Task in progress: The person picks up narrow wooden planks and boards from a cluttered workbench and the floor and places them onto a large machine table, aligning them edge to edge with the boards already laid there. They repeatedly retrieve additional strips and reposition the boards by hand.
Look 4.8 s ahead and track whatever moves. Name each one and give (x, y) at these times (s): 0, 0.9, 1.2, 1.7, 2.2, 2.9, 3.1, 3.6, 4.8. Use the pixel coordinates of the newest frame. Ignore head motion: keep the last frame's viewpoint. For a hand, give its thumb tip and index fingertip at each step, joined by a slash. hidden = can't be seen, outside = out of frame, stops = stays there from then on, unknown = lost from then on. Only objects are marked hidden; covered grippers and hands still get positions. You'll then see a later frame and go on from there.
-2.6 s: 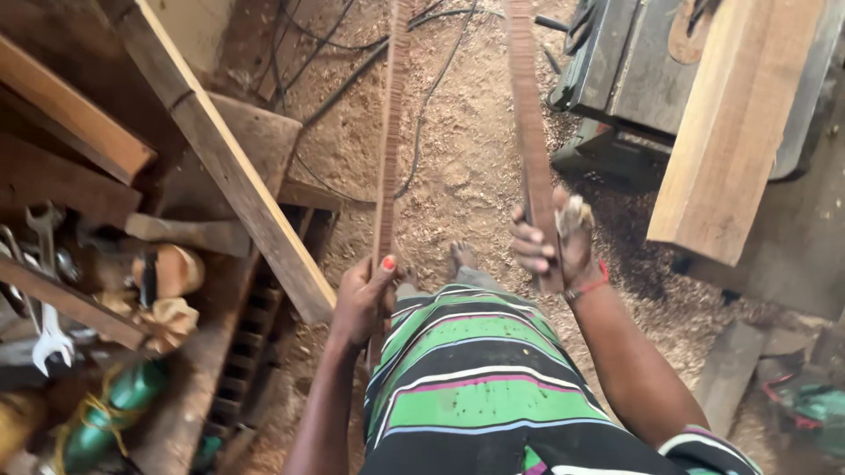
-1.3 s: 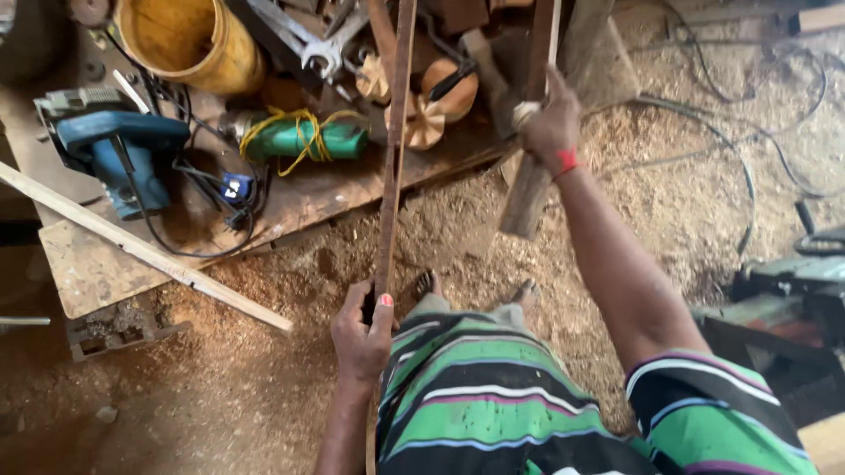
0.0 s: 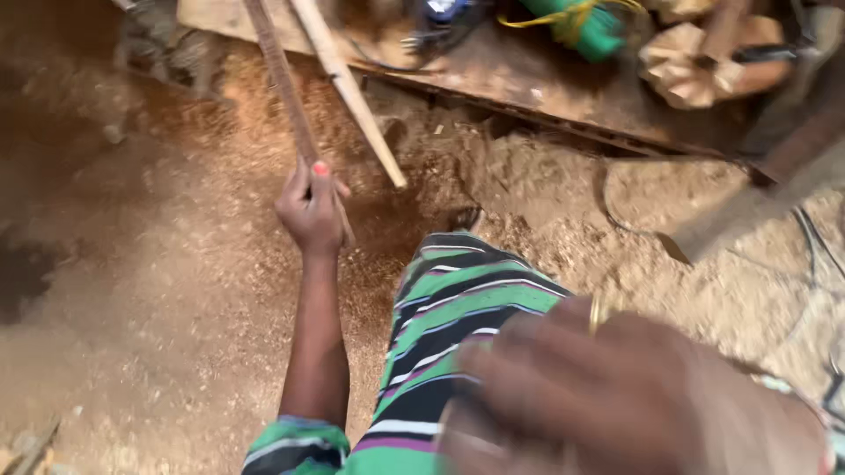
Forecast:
long thin brown wooden strip: (288, 92) outside outside stops
reddish-brown saw-marked wooden strip: (805, 142) (805, 142) (805, 142) (805, 142) (805, 142) outside outside (833, 181) outside
short narrow brown wooden strip: (723, 26) (723, 26) (723, 26) outside outside (758, 68) (806, 102) (794, 154) (815, 144)
left hand: (322, 162)/(323, 151) (348, 26)/outside outside outside outside (745, 94)/(736, 94) (796, 129)/(772, 123) (790, 199)/(770, 162) (841, 177)/(834, 155)
right hand: (521, 423)/(493, 361) (606, 365)/(582, 339) (631, 373)/(624, 362) (705, 362)/(702, 354) (741, 307)/(751, 302) (820, 138)/(820, 134) (824, 195)/(836, 186) (760, 227)/(781, 223) (746, 231)/(765, 220)

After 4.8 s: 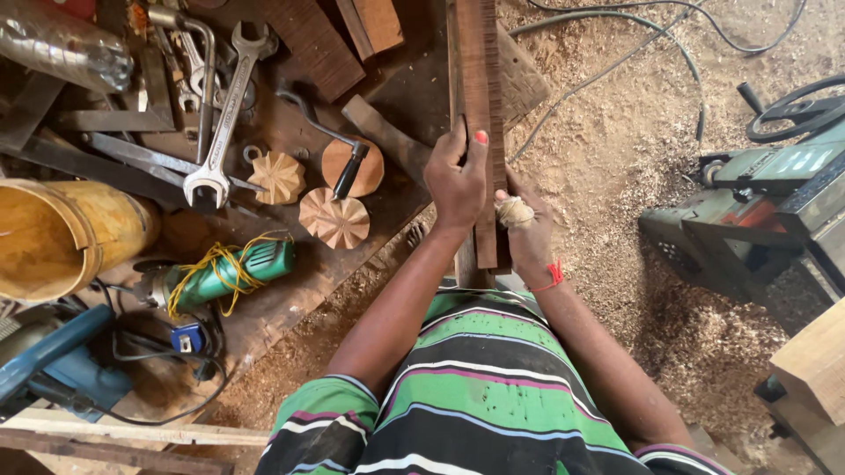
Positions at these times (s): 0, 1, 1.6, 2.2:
reddish-brown saw-marked wooden strip: (486, 106) (476, 84) (475, 93) (488, 103)
short narrow brown wooden strip: (461, 106) (450, 90) (447, 95) hidden
left hand: (483, 133)/(468, 116) (492, 124)/(462, 131) (487, 126)/(459, 140) (506, 111)/(459, 131)
right hand: (498, 196)/(503, 168) (449, 230)/(485, 175) (446, 234)/(482, 174) (502, 201)/(492, 170)

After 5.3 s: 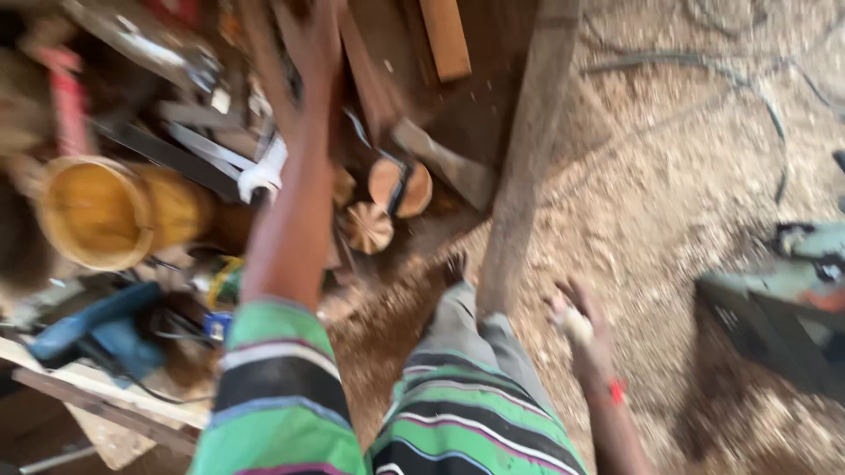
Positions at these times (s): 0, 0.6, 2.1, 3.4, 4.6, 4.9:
dark brown cracked board: hidden (724, 200) (810, 423) outside outside outside
right hand: (568, 306)/(574, 279) (657, 398)/(678, 366) (616, 472)/(605, 461) (663, 432)/(655, 440) (697, 417)/(690, 415) (719, 416)/(703, 414)

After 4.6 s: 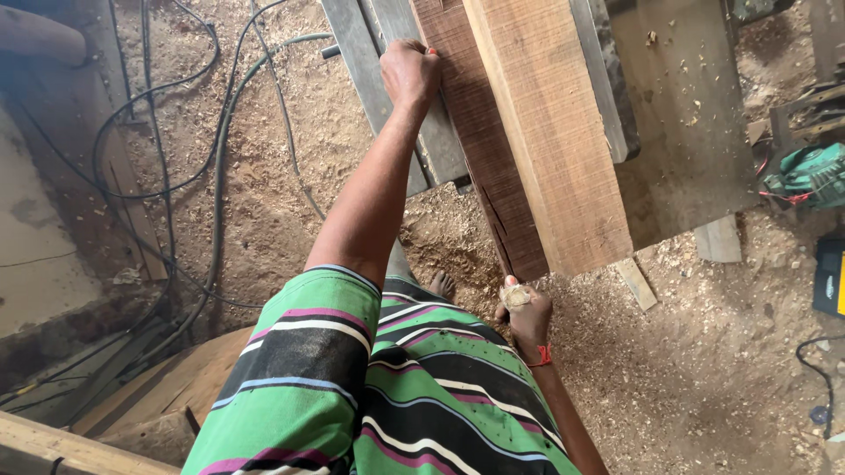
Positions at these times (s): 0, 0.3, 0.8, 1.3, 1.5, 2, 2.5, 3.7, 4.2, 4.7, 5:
dark brown cracked board: (481, 132) (480, 126) (482, 121) (482, 119) (480, 115) (477, 104) (475, 92) (472, 76) stops
left hand: (431, 48)/(428, 50) (431, 41)/(426, 42) (430, 31)/(426, 36) (423, 24)/(421, 26) (417, 20)/(419, 19) (414, 2)/(411, 7) outside unknown
right hand: (505, 290)/(502, 294) (505, 277)/(501, 288) (505, 276)/(501, 282) (502, 267)/(499, 277) (500, 264)/(497, 273) (500, 249)/(495, 263) (498, 237)/(493, 255) (491, 212)/(487, 233) (493, 208)/(487, 229) (494, 217)/(488, 231) (499, 234)/(491, 232)

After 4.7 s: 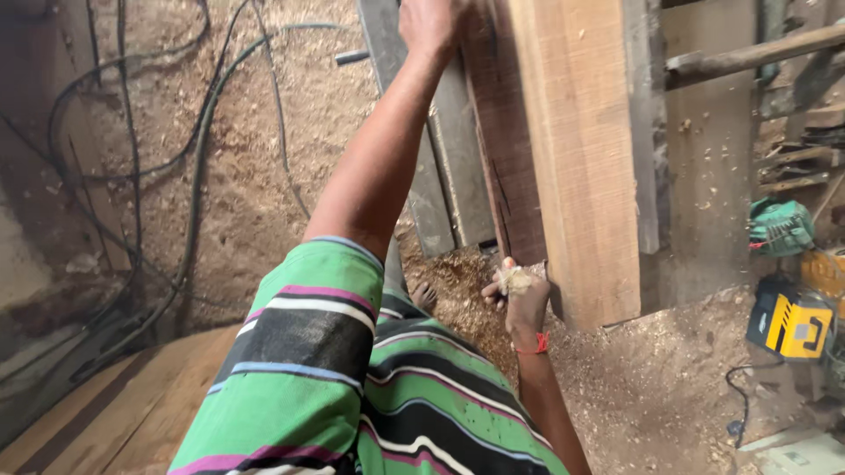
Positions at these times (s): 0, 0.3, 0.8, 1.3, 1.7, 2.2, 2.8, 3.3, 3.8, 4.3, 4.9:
dark brown cracked board: (503, 119) (502, 125) (512, 167) (500, 160) (500, 169) (506, 242) (504, 245) (497, 262) (493, 265) (507, 237) (501, 207)
wide thick light-colored plank: (578, 148) (578, 148) (578, 148) (563, 151) (557, 145) (555, 155) (550, 117) (553, 142) (565, 159) stops
left hand: outside (460, 11)/(452, 10) (473, 73)/(469, 71) (589, 407)/(647, 374) (581, 365)/(635, 362) (574, 365)/(638, 355) (573, 300)/(613, 297) (561, 166)/(543, 128) (557, 167)/(551, 127) (484, 195)/(474, 190) (476, 163)/(475, 157)
right hand: (505, 264)/(497, 277) (507, 280)/(499, 277) (523, 308)/(521, 303) (519, 299)/(511, 294) (515, 302)/(507, 299) (515, 345)/(507, 344) (507, 379)/(498, 380) (499, 398)/(493, 399) (501, 392)/(495, 396) (519, 355)/(512, 349) (519, 342)/(510, 341)

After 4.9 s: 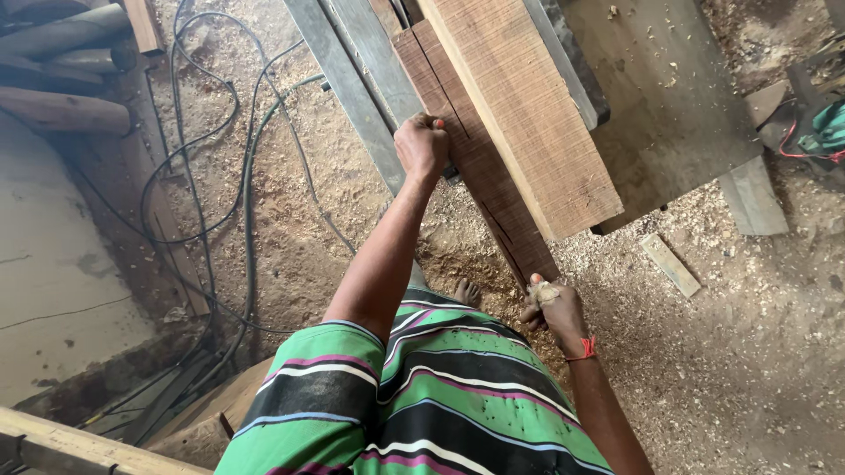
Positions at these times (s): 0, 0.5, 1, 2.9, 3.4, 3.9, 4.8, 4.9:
dark brown cracked board: (475, 156) (462, 128) (459, 122) (446, 65) (443, 48) (442, 38) (444, 54) (446, 59)
left hand: (437, 120)/(437, 116) (421, 89)/(418, 86) (412, 76)/(411, 70) unknown
right hand: (538, 291)/(529, 293) (513, 261)/(511, 271) (507, 242)/(507, 257) (482, 171)/(480, 182) (477, 153)/(477, 171) (476, 147)/(477, 160) (493, 175)/(493, 187) (498, 184)/(498, 191)

